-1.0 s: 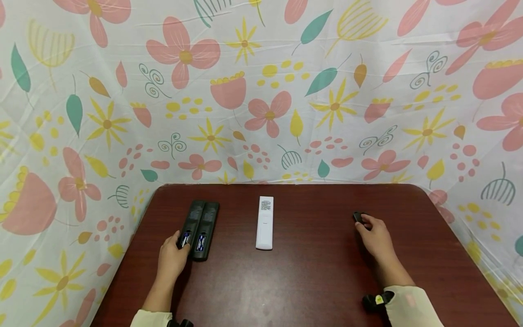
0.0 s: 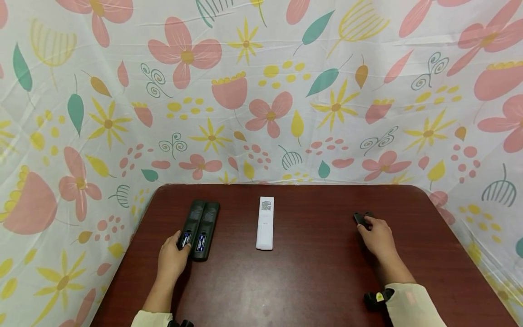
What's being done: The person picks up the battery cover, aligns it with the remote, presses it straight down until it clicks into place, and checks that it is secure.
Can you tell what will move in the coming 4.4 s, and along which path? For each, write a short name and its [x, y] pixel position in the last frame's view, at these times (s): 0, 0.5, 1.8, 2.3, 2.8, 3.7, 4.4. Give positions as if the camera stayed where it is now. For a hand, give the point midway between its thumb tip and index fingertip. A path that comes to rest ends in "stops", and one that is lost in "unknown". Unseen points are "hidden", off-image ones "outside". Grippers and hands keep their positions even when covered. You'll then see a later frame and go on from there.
black battery cover: [360, 220] [360, 220] [357, 222] [355, 223] [354, 223] [352, 222] [348, 222]
right hand: [371, 220] [371, 222] [368, 223] [366, 224] [364, 225] [363, 223] [360, 224]

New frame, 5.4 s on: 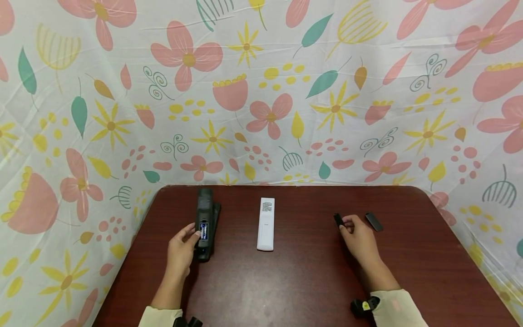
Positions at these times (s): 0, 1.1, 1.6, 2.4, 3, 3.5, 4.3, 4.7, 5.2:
black remote control: [204, 219] [227, 219] [238, 219] [251, 219] [262, 218] [267, 218] stops
black battery cover: [339, 221] [323, 222] [314, 221] [303, 221] [293, 219] [286, 220] [278, 226] [274, 230] [272, 232]
left hand: [205, 227] [230, 229] [241, 229] [254, 229] [263, 228] [270, 228] stops
right hand: [350, 223] [334, 224] [324, 221] [311, 219] [302, 217] [294, 218] [285, 223] [282, 226] [281, 228]

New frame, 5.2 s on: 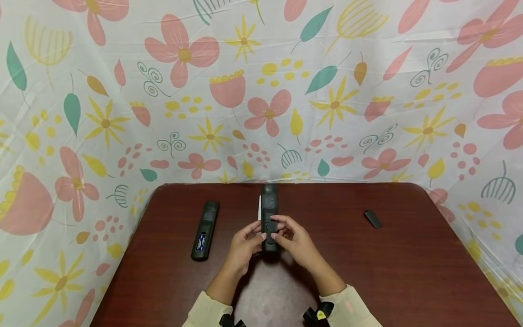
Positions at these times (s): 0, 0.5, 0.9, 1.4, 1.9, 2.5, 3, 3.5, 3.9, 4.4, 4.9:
right hand: [280, 226] [279, 226] [280, 226] [279, 227] [281, 227] [285, 222] stops

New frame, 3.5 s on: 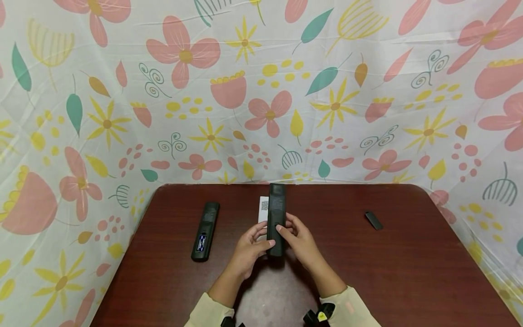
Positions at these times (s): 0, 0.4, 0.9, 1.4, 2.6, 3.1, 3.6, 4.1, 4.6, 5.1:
black remote control: [276, 220] [277, 220] [277, 221] [277, 221] [278, 221] [281, 220] [285, 221] [286, 221] stops
black battery cover: [275, 237] [276, 238] [276, 238] [276, 238] [277, 238] [281, 237] [284, 236] [286, 237] stops
left hand: [280, 231] [280, 231] [281, 232] [280, 232] [281, 232] [282, 233] [284, 235] [287, 237] [290, 240] [293, 244]
right hand: [287, 219] [287, 219] [287, 220] [287, 220] [289, 220] [292, 218] [295, 218] [298, 219] stops

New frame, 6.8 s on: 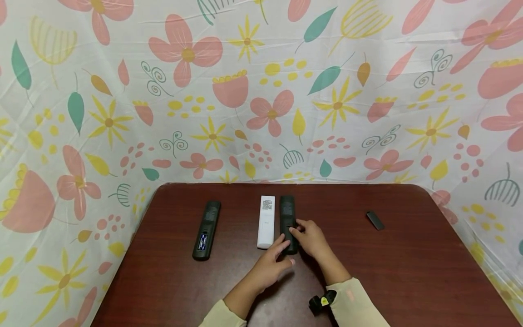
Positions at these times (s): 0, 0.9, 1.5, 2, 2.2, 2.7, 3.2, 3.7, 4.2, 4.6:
left hand: [300, 249] [301, 249] [300, 247] [295, 240] [293, 236] [279, 229] [266, 225] [254, 224] [244, 223] [235, 221]
right hand: [302, 224] [302, 225] [303, 224] [305, 220] [306, 219] [308, 217] [313, 217] [322, 217] [333, 215] [341, 214]

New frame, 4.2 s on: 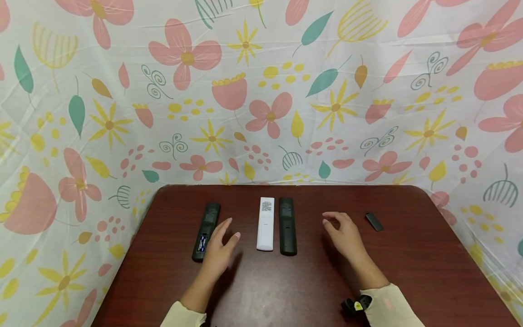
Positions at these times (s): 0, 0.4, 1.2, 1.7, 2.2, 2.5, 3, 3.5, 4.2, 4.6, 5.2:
left hand: [243, 225] [234, 223] [224, 227] [215, 229] [210, 235] [209, 238] [209, 242] stops
right hand: [332, 216] [340, 215] [353, 213] [363, 214] [373, 216] [378, 218] [383, 219] stops

